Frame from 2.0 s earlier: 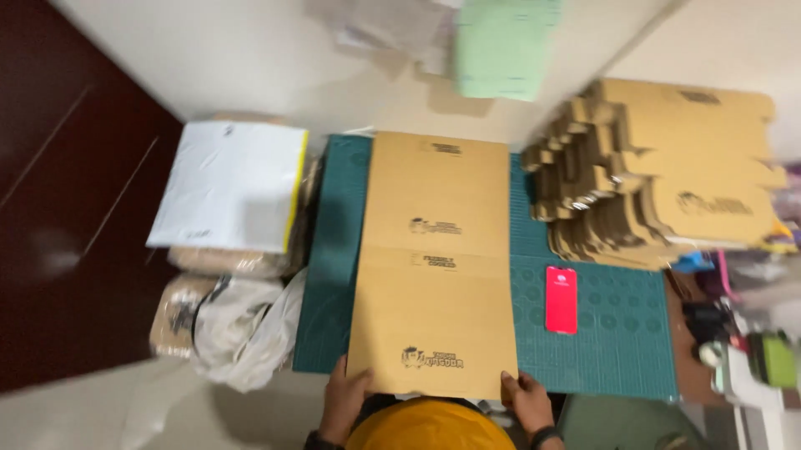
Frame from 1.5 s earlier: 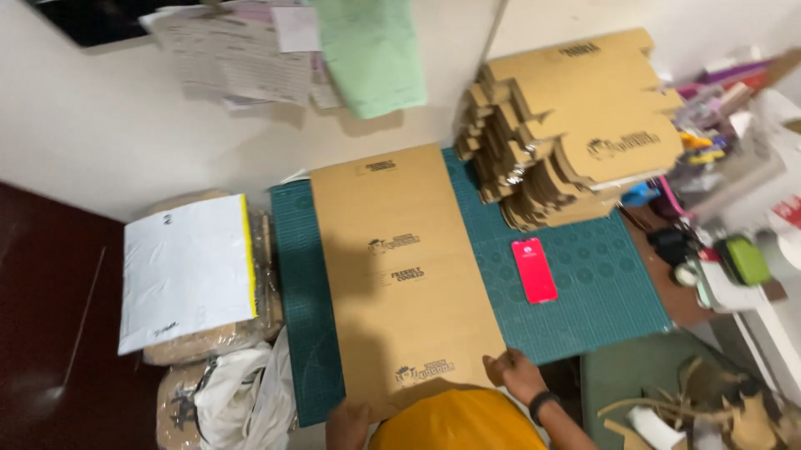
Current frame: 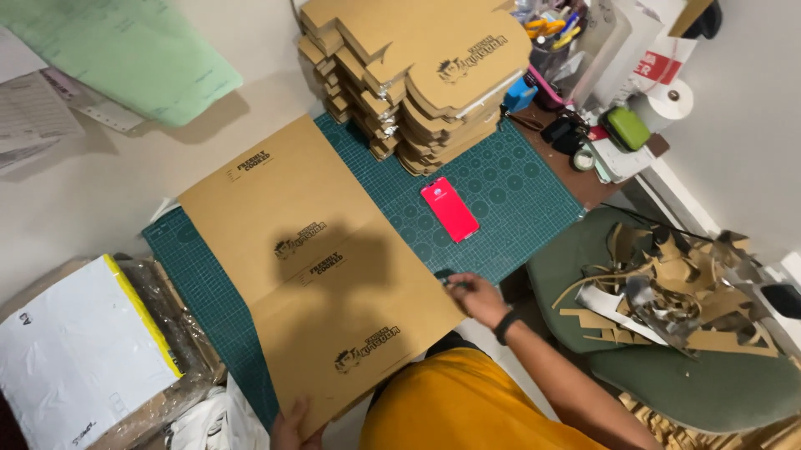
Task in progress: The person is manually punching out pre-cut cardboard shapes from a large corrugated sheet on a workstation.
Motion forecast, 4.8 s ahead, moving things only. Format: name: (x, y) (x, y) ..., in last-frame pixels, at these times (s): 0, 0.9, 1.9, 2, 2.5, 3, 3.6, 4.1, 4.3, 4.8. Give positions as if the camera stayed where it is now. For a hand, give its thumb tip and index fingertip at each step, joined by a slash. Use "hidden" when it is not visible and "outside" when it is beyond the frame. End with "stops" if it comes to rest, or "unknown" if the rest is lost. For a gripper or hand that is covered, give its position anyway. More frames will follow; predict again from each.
stack of large pre-cut cardboard sheets: (319, 262) (289, 245) (283, 235) (286, 232) (294, 226) (293, 227) (297, 222) (304, 257) (314, 266) (323, 264)
left hand: (302, 391)/(291, 381) (241, 341)/(209, 325) (219, 241)/(225, 265) (218, 240)/(224, 265) (227, 235)/(232, 260) (225, 235)/(231, 258) (225, 233)/(232, 257) (245, 355)/(235, 340) (266, 391)/(283, 370) (318, 373)/(310, 369)
right hand: (449, 287)/(449, 283) (347, 191)/(352, 175) (304, 149)/(335, 153) (305, 150)/(340, 149) (312, 147)/(342, 150) (312, 146)/(340, 151) (315, 144)/(346, 144) (419, 178)/(404, 169) (439, 252)/(425, 258) (431, 291)/(434, 286)

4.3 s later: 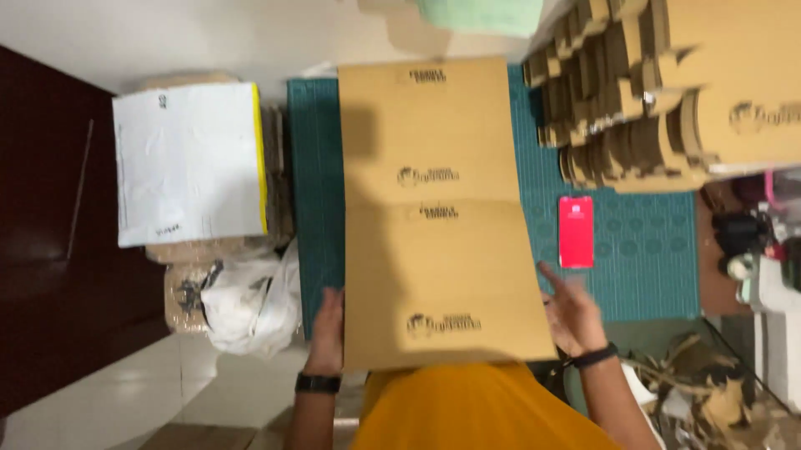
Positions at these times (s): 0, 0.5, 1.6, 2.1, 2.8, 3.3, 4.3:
stack of large pre-cut cardboard sheets: (438, 212) (433, 210) (434, 211) (431, 210) (429, 204) (426, 202) (423, 194)
left hand: (334, 293)/(353, 283) (381, 304)/(371, 294) (380, 354)/(358, 318) (374, 312)/(354, 288) (384, 241)/(368, 240) (379, 249)/(355, 250) (379, 241)/(361, 240)
right hand: (572, 278)/(543, 270) (510, 294)/(511, 290) (507, 350)/(502, 293) (509, 327)/(516, 288) (392, 258)/(396, 268) (382, 256)/(388, 260) (385, 222)/(392, 247)

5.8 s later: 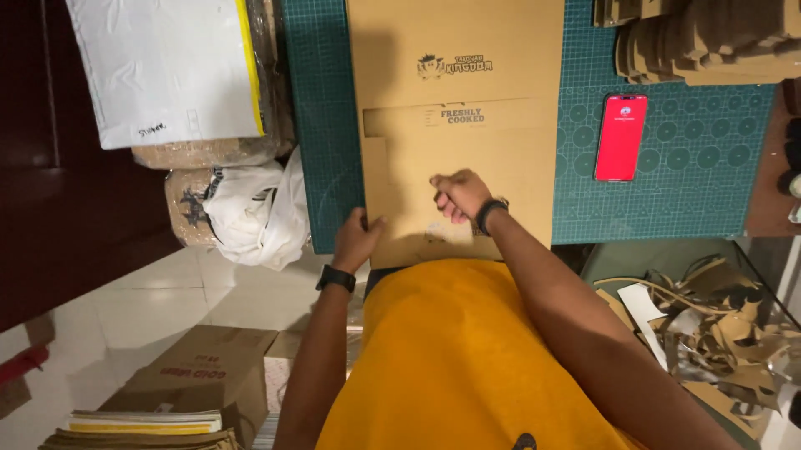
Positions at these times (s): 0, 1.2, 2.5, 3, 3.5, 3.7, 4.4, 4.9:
left hand: (390, 218)/(373, 217) (400, 238)/(387, 248) (416, 217)/(397, 203) (398, 199)/(406, 205) (405, 212)/(412, 214) (407, 210)/(407, 211) (391, 195)/(376, 198) (403, 184)/(388, 190)
right hand: (433, 179)/(437, 202) (417, 227)/(431, 235) (431, 227)/(446, 235) (424, 231)/(435, 231) (417, 221)/(434, 217) (423, 219)/(436, 215) (394, 174)/(401, 188) (394, 193)/(405, 208)

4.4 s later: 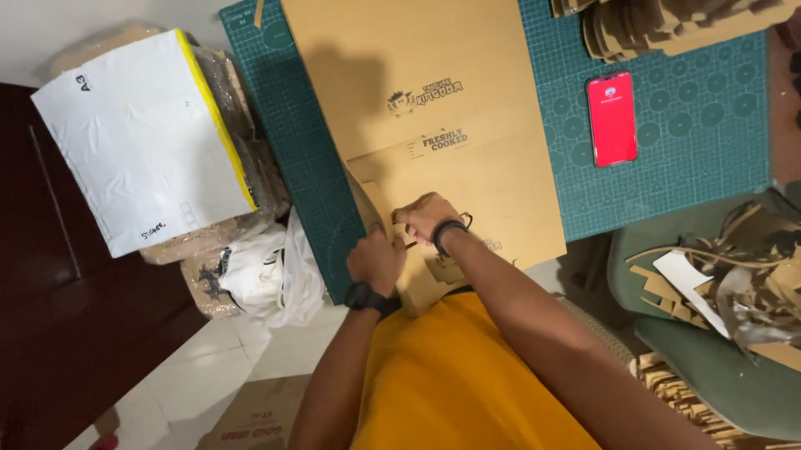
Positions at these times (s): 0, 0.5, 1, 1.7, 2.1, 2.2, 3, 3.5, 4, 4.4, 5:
stack of large pre-cut cardboard sheets: (428, 138) (436, 140) (431, 142) (434, 144) (431, 134) (403, 134) (435, 137) (429, 143) (431, 139) (436, 136) (429, 143)
left hand: (397, 236)/(383, 242) (405, 230)/(392, 234) (394, 224)/(382, 243) (399, 237)/(386, 246) (405, 244)/(403, 240) (411, 231)/(407, 224) (392, 237)/(378, 231) (366, 239)/(371, 240) (421, 235)/(394, 246) (418, 238)/(394, 248) (417, 236)/(401, 250)
right hand: (394, 220)/(405, 229) (398, 238)/(414, 250) (400, 242)/(410, 241) (408, 231)/(421, 231) (429, 241)/(417, 239) (426, 246)/(408, 238) (425, 233)/(427, 238) (482, 248)/(476, 262) (484, 260)/(483, 264) (525, 217)/(548, 233) (513, 219)/(530, 242)

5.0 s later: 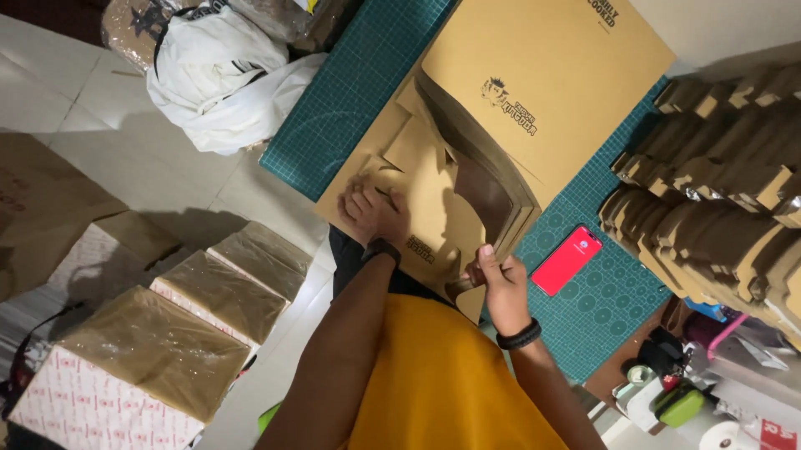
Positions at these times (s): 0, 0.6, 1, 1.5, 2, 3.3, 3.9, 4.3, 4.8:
stack of large pre-cut cardboard sheets: (491, 135) (479, 128) (486, 134) (496, 134) (508, 109) (491, 127) (507, 118) (502, 120) (485, 127)
left hand: (394, 186)/(367, 182) (342, 171)/(336, 160) (362, 222)/(340, 174) (376, 229)/(362, 164) (446, 225)/(497, 211) (437, 246)/(493, 209) (514, 211)/(512, 130) (512, 213)/(508, 123) (487, 248)/(515, 168)
right hand: (486, 245)/(477, 271) (357, 277)/(367, 234) (433, 300)/(454, 286) (467, 274)/(461, 269) (477, 254)/(464, 255) (491, 271)/(469, 260) (512, 229)/(502, 236) (500, 233)/(497, 241) (496, 233)/(487, 243)

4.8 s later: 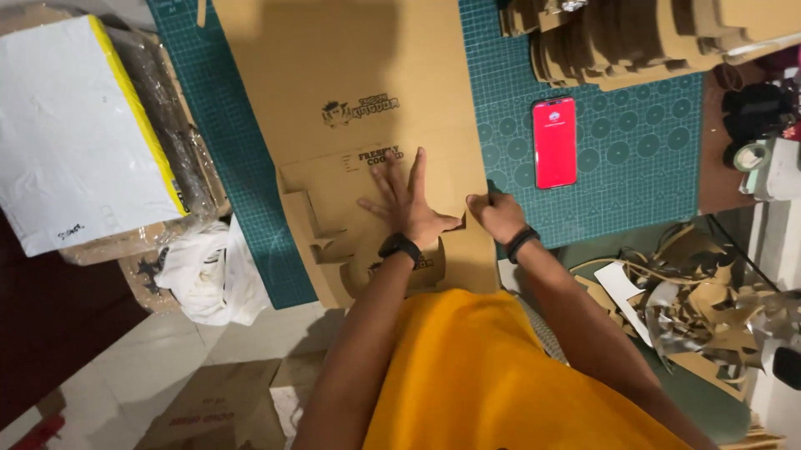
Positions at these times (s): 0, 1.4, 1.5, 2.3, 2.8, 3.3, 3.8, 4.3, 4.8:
stack of large pre-cut cardboard sheets: (369, 144) (370, 133) (371, 138) (368, 108) (370, 142) (367, 164) (351, 209) (339, 206) (365, 170)
bunch of die-cut cardboard box blanks: hidden hidden hidden (390, 201) (390, 201) (390, 201) (420, 233) (398, 252) (399, 262)
left hand: (464, 225)/(418, 150) (456, 226)/(423, 151) (457, 226)/(422, 151) (425, 168)/(418, 149) (449, 286)/(430, 247) (413, 316)/(413, 307) (395, 270)/(389, 258) (384, 257)/(374, 235) (363, 210)/(350, 185)
right hand: (463, 201)/(472, 206) (461, 190)/(467, 195) (464, 174)/(465, 191) (484, 189)/(482, 196) (476, 176)/(472, 200) (483, 178)/(464, 194) (432, 268)/(457, 250) (439, 260)/(444, 260) (442, 299)/(454, 284)

